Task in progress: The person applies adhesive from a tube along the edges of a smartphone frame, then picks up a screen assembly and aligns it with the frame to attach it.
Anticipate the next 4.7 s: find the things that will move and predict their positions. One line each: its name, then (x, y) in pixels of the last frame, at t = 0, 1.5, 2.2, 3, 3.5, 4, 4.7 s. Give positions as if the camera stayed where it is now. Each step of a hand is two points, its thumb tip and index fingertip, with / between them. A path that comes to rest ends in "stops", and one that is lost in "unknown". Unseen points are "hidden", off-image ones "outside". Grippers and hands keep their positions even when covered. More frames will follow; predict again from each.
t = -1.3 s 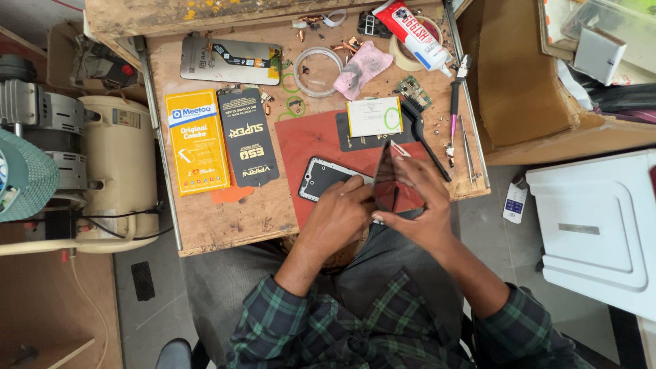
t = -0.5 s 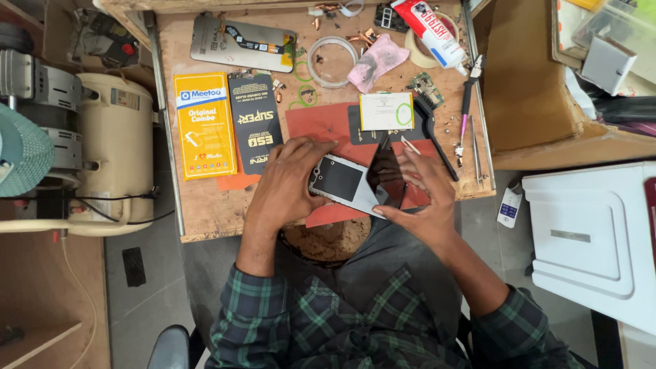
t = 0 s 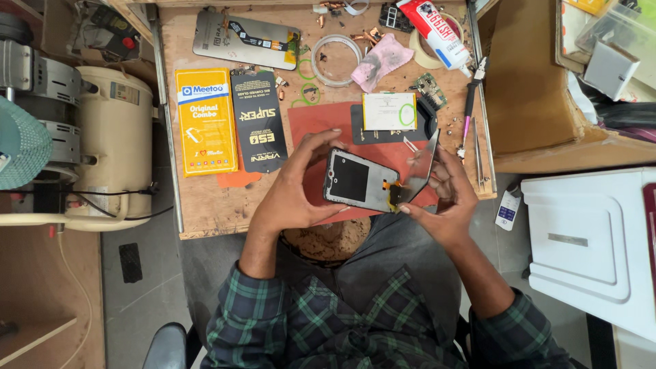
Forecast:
smartphone frame: (362, 182) (363, 183) (354, 182) (349, 185) stops
black screen assembly: (419, 170) (400, 177) (379, 182) (363, 189) (362, 189) stops
left hand: (350, 207)/(340, 131) (354, 220)/(345, 136) (353, 222)/(349, 139) (349, 224)/(351, 148) (350, 223)/(351, 149) (345, 225)/(350, 150) (343, 225)/(349, 149)
right hand: (401, 206)/(440, 146) (385, 217)/(405, 165) (374, 220)/(384, 170) (363, 225)/(363, 180) (361, 226)/(360, 183) stops

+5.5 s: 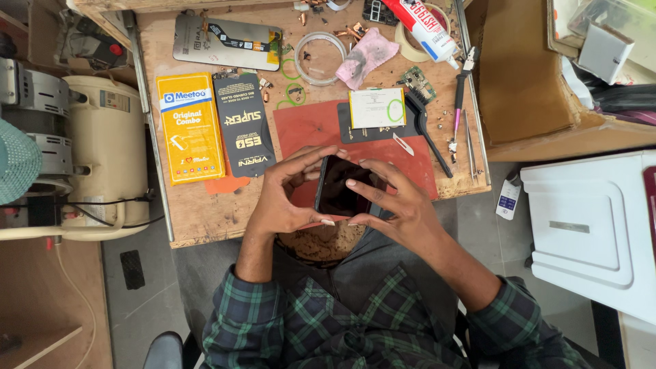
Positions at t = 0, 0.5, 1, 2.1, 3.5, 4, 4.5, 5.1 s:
smartphone frame: (339, 189) (340, 189) (343, 190) (369, 188) (367, 176) (360, 176) stops
black screen assembly: (348, 190) (349, 190) (353, 191) (378, 190) (367, 182) (358, 182) stops
left hand: (334, 227)/(337, 147) (333, 227)/(334, 146) (339, 229)/(339, 146) (346, 207)/(348, 190) (311, 178)/(303, 165) (300, 175)/(293, 161) (312, 187)/(302, 166) (316, 180)/(310, 169)
right hand: (353, 227)/(347, 184) (352, 227)/(347, 184) (357, 224)/(349, 186) (365, 212)/(380, 187) (421, 191)/(442, 148) (411, 191)/(412, 185) (408, 194)/(412, 186) (408, 188)/(414, 185)

